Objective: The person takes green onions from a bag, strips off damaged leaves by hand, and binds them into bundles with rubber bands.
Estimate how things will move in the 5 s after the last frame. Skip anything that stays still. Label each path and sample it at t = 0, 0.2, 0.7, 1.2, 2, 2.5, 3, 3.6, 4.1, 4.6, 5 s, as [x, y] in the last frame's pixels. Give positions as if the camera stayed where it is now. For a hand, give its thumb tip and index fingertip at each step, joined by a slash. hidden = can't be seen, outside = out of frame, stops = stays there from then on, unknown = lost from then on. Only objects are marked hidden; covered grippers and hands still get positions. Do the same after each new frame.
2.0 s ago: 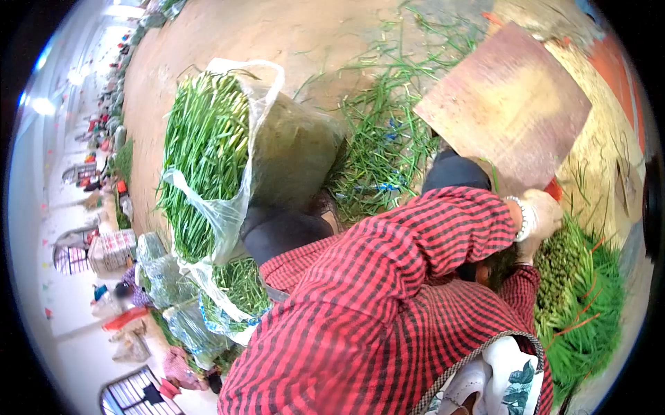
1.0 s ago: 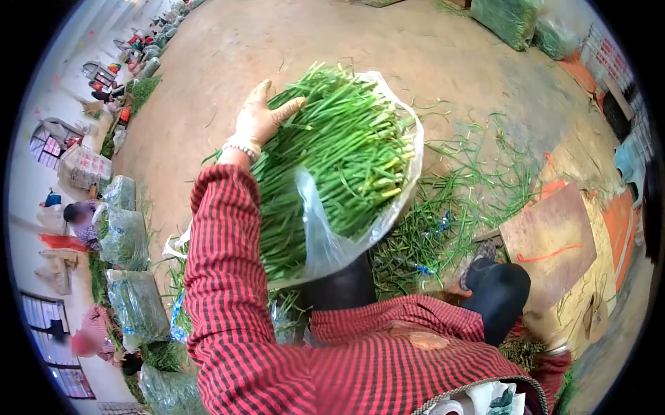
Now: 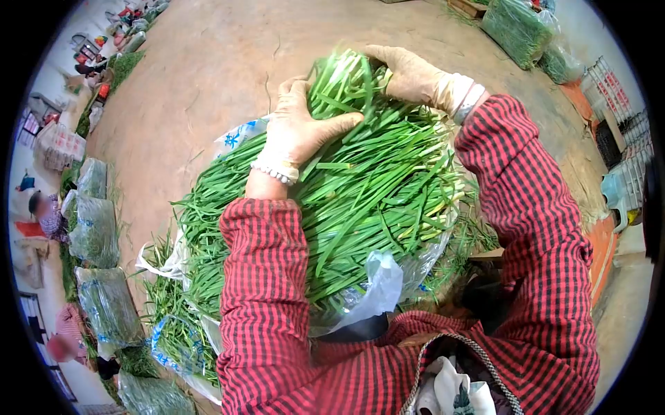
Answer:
bunch of green onions: [341, 88] [346, 91] [294, 86] [326, 106] [210, 146] hidden [484, 334] [466, 310] [465, 293] [441, 329] [438, 342]
left hand: [358, 121]/[314, 81] [358, 124]/[313, 68] [305, 102]/[292, 85] [353, 146]/[289, 69] [165, 151]/[154, 135] unknown
right hand: [372, 85]/[352, 60] [364, 84]/[347, 56] [375, 32]/[371, 27] [332, 63]/[317, 65] [359, 88]/[357, 82] [566, 381]/outside [471, 330]/[477, 291] [450, 290]/[450, 288] [489, 303]/[472, 297] [515, 245]/[501, 242] [536, 219]/[522, 220]

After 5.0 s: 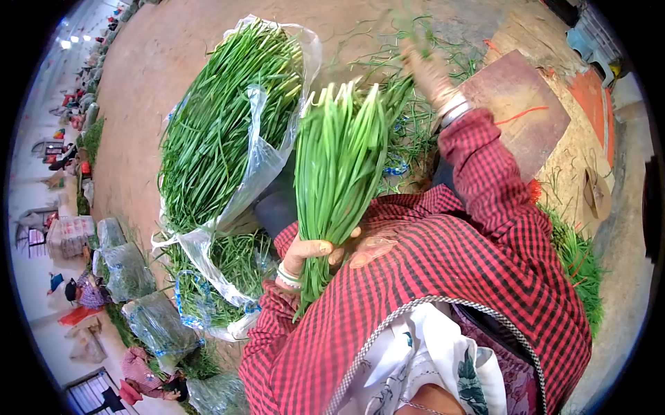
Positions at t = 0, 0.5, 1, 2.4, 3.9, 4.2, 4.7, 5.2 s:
bunch of green onions: [332, 182] [324, 172] [312, 186] [325, 182] [354, 188] [346, 189] [338, 189] [337, 190]
left hand: [325, 248]/[347, 213] [330, 242]/[339, 211] [306, 250]/[321, 220] [324, 253]/[323, 229] [306, 245]/[319, 200] [297, 245]/[308, 201] [291, 238]/[295, 199] [293, 236]/[296, 200]
right hand: [406, 42]/[403, 53] [363, 142]/[357, 107] [443, 41]/[431, 47] [407, 85]/[403, 78] [375, 152]/[372, 137] [417, 122]/[412, 112] [410, 131]/[409, 129] [386, 195]/[383, 185]

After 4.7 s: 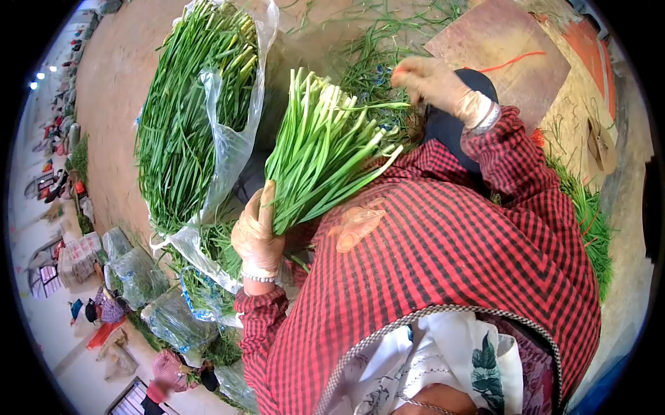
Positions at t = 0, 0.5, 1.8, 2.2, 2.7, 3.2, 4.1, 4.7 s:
bunch of green onions: [317, 161] [317, 162] [322, 176] [330, 175] [324, 165] [270, 151] [321, 153] [316, 147]
left hand: [275, 222]/[270, 182] [277, 219]/[271, 182] [278, 228]/[273, 197] [279, 224]/[278, 195] [285, 221]/[263, 191] [276, 223]/[260, 201] [306, 220]/[291, 188] [304, 219]/[291, 181]
right hand: [390, 84]/[390, 82] [371, 161]/[367, 149] [378, 66]/[380, 66] [363, 115]/[368, 120] [424, 27]/[421, 33] [408, 55]/[402, 39] [341, 114]/[341, 98] [334, 72]/[334, 73]

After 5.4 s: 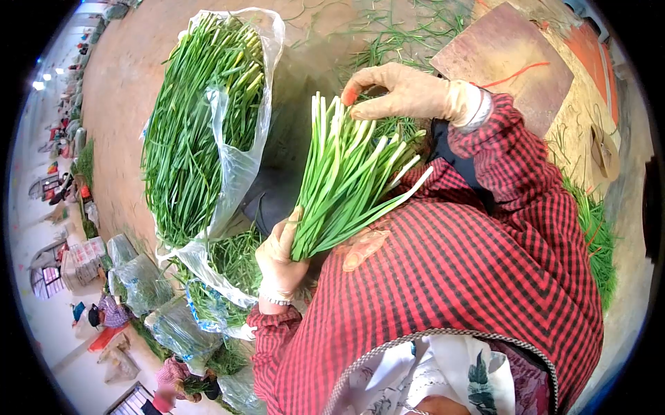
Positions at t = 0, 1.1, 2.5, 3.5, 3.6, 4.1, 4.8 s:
bunch of green onions: [343, 187] [338, 185] [316, 174] [323, 186] [323, 191] [330, 194] [336, 184]
left hand: [304, 246]/[297, 219] [307, 243]/[299, 212] [303, 250]/[323, 225] [301, 244]/[332, 222] [303, 243]/[335, 224] [313, 246]/[344, 226] [327, 248]/[346, 225]
right hand: [360, 107]/[355, 99] [385, 90]/[377, 82] [373, 118]/[367, 70] [378, 142]/[347, 97] [363, 176]/[322, 141] [357, 179]/[350, 170] [351, 109]/[365, 113]

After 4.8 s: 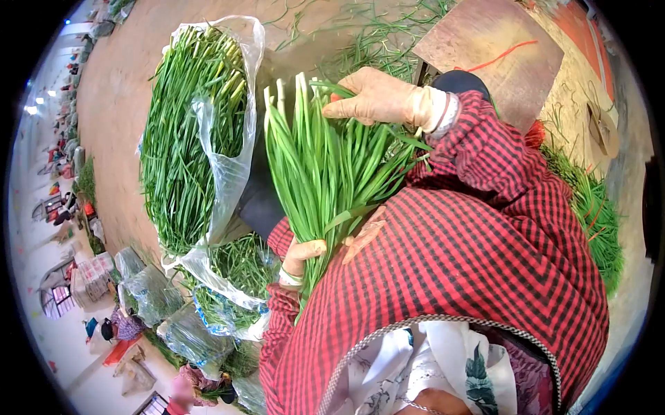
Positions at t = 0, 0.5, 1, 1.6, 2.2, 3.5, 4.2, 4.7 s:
bunch of green onions: [324, 182] [321, 176] [309, 174] [305, 183] [308, 184] [296, 181] [323, 168] [277, 168]
left hand: [320, 245]/[338, 221] [319, 250]/[334, 217] [305, 253]/[319, 222] [298, 261]/[316, 231] [305, 259]/[315, 229] [301, 241]/[328, 208] [317, 249]/[332, 214] [277, 244]/[301, 228]
right hand: [328, 107]/[344, 109] [346, 92]/[347, 93] [377, 74]/[378, 60] [355, 84]/[347, 56] [337, 77]/[332, 72] [333, 160]/[305, 143] [352, 16]/[343, 24] [387, 122]/[376, 89]

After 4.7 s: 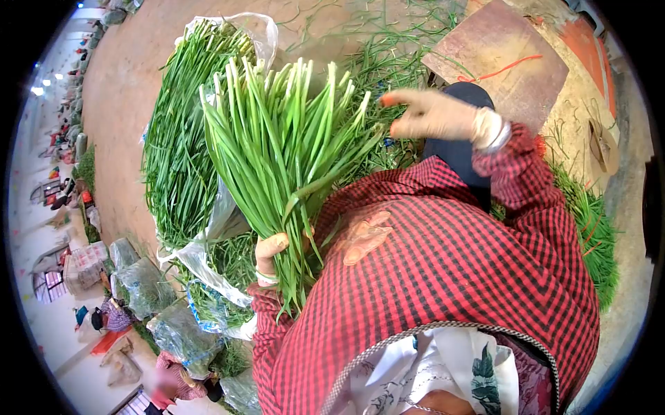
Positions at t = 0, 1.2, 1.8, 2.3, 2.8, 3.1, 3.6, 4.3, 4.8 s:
bunch of green onions: [283, 166] [261, 189] [351, 63] [431, 51] [353, 127] [349, 136] [345, 159] [245, 135] [258, 104]
left hand: [278, 242]/[302, 227] [269, 266]/[277, 260] [382, 148]/[330, 103] [376, 144]/[381, 135] [249, 108]/[269, 75] [283, 114]/[265, 62] [273, 122]/[291, 71] [143, 132]/[144, 117] [146, 110]/[154, 103]
right hand: [395, 127]/[385, 95] [418, 60]/[411, 34] [342, 91]/[332, 86] [440, 52]/[423, 69] [371, 135]/[338, 97] [306, 97]/[305, 94] [310, 101]/[300, 72] [380, 124]/[360, 98] [295, 173]/[293, 161]

